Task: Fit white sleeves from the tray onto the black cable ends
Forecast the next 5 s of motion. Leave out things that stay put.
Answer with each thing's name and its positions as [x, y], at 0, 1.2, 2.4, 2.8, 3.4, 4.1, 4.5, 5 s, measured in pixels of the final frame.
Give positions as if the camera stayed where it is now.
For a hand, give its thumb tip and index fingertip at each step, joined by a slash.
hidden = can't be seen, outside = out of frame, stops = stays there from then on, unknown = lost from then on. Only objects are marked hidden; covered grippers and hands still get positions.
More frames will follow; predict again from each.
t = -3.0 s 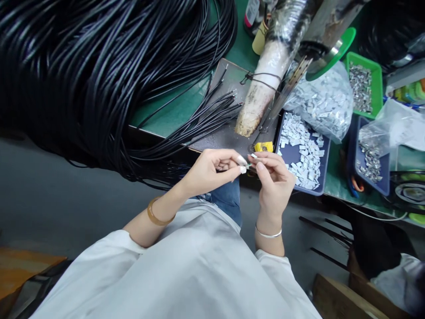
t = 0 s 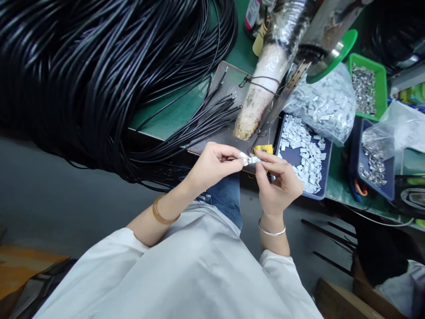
black cable: [230, 159] [231, 152] [213, 160] hidden hidden hidden hidden hidden
small white sleeve: [253, 160] [257, 151] hidden hidden hidden hidden hidden hidden
black cable: hidden hidden hidden [213, 133] [239, 204] [234, 169] [232, 172] [232, 173]
small white sleeve: hidden hidden hidden hidden [296, 156] [255, 160] [252, 161] [250, 165]
left hand: [248, 164]/[250, 167] [251, 154]/[250, 156] [231, 158]/[234, 155] [211, 134]/[216, 132] [258, 225]/[261, 212] [255, 171]/[250, 170] [255, 175]/[250, 174] [257, 179]/[242, 190]
right hand: [256, 166]/[257, 164] [255, 161]/[257, 165] [333, 176]/[339, 169] [304, 155]/[305, 160] [305, 156]/[307, 163] [258, 166]/[255, 166] [255, 169]/[252, 168] [251, 172]/[250, 173]

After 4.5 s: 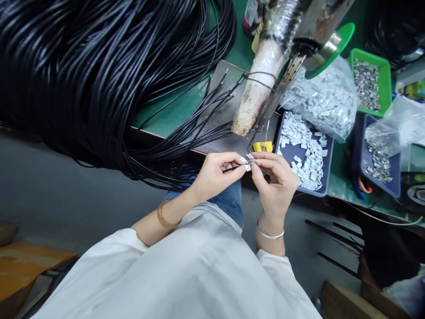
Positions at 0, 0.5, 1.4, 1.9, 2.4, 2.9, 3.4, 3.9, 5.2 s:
black cable: [231, 168] [230, 168] [227, 154] [230, 149] [230, 150] [230, 152] [229, 151] [224, 168] hidden
small white sleeve: [250, 157] [248, 161] [249, 152] [254, 148] [252, 148] [252, 152] [252, 151] [257, 177] hidden
left hand: [253, 171]/[248, 170] [255, 174]/[241, 185] [246, 155]/[245, 157] [246, 150]/[246, 152] [244, 150]/[245, 153] [243, 154]/[248, 155] [243, 153]/[247, 155] [236, 166]/[239, 162] [246, 178]/[245, 176]
right hand: [253, 165]/[251, 164] [250, 167]/[248, 169] [253, 164]/[255, 164] [254, 162]/[256, 163] [252, 161]/[253, 161] [252, 161]/[254, 163] [251, 161]/[253, 164] [330, 167]/[349, 158] [310, 157]/[311, 164]

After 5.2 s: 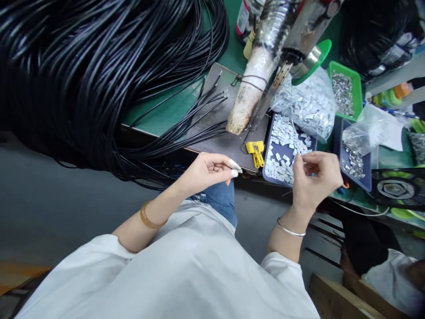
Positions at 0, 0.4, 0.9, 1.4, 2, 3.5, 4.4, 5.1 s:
black cable: [222, 169] [227, 159] [225, 160] [229, 158] [227, 164] [222, 151] stops
small white sleeve: hidden hidden [274, 158] [288, 157] [241, 157] [245, 150] [246, 147] [247, 147]
left hand: [240, 175]/[239, 173] [246, 162]/[244, 162] [245, 163]/[239, 160] [250, 160]/[240, 163] [250, 172]/[234, 179] [241, 152]/[237, 159] [239, 148]/[237, 155] [238, 149]/[241, 153]
right hand: [297, 155]/[298, 162] [277, 158]/[279, 161] [278, 160]/[279, 161] [290, 161]/[297, 170] [245, 166]/[243, 166] [243, 166]/[243, 166] [245, 156]/[245, 153] [243, 152]/[246, 152]

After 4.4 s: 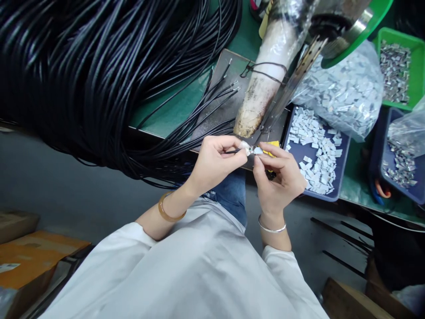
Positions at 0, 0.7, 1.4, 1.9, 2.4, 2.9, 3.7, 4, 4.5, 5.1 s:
blue tray of metal parts: [401, 161] [401, 161] [401, 161] [406, 155] outside outside [416, 82] [399, 108] stops
clear plastic bag: [409, 131] [409, 131] [409, 131] outside outside outside outside outside stops
right hand: [256, 160]/[256, 159] [254, 157]/[256, 158] [275, 167]/[279, 159] [371, 161]/[377, 161] outside/[423, 148] [424, 73]/[409, 77] [375, 109]/[365, 111] [361, 129]/[354, 129] [407, 158]/[424, 138] [267, 180]/[271, 168]

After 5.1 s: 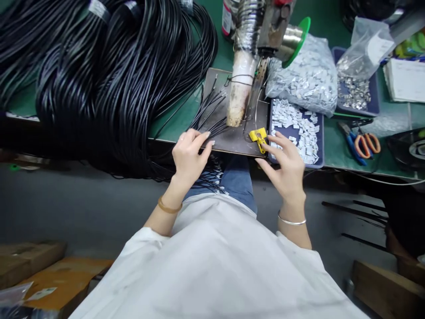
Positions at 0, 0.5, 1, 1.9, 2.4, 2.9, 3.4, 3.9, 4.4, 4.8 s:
black cable: hidden [195, 119] [182, 121] [228, 153] [232, 149] [228, 154] [226, 148] [227, 142] [227, 140] [229, 138]
small white sleeve: hidden hidden hidden [245, 146] [245, 146] [243, 148] [245, 146] [246, 138] [246, 135] [247, 133]
left hand: [213, 142]/[211, 137] [195, 119]/[197, 116] [185, 116]/[180, 120] [248, 152]/[241, 158] [246, 150]/[241, 153] [245, 155]/[240, 161] [245, 148]/[240, 149] [246, 141]/[243, 144] [242, 138]/[241, 143] [242, 135]/[242, 141]
right hand: [259, 158]/[260, 147] [286, 160]/[281, 160] [294, 140]/[292, 143] [248, 151]/[246, 151] [246, 152]/[244, 153] [244, 152]/[242, 152] [246, 154]/[245, 153] [247, 151]/[246, 150] [248, 148]/[246, 152] [250, 145]/[248, 145]

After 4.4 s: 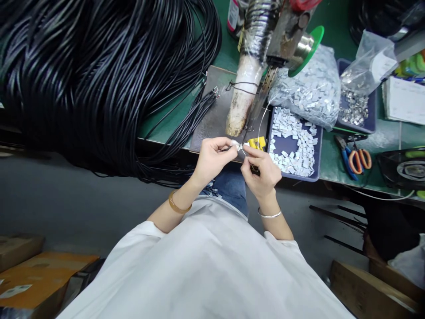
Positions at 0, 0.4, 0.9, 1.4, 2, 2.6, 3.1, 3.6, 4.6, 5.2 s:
black cable: [225, 148] [227, 147] [227, 148] [226, 151] [225, 150] [213, 168] hidden hidden hidden hidden
small white sleeve: [246, 145] [247, 143] [247, 145] [246, 148] [245, 146] [237, 188] hidden hidden hidden hidden
black cable: hidden hidden hidden hidden hidden hidden [199, 128] [226, 176] [228, 163] [225, 165]
small white sleeve: hidden hidden hidden hidden hidden hidden hidden [288, 149] [244, 157] [241, 159]
left hand: [241, 148]/[239, 153] [241, 145]/[240, 150] [240, 148]/[240, 152] [242, 151]/[239, 154] [240, 149]/[238, 153] [224, 166]/[225, 162] [194, 131]/[196, 131] [244, 186]/[241, 183] [247, 165]/[238, 177] [245, 167]/[237, 175]
right hand: [246, 159]/[244, 163] [248, 156]/[246, 156] [248, 153]/[245, 152] [247, 155]/[246, 156] [244, 155]/[244, 158] [275, 165]/[280, 165] [284, 157]/[287, 158] [287, 152]/[289, 157] [246, 162]/[245, 161] [244, 164]/[241, 163]

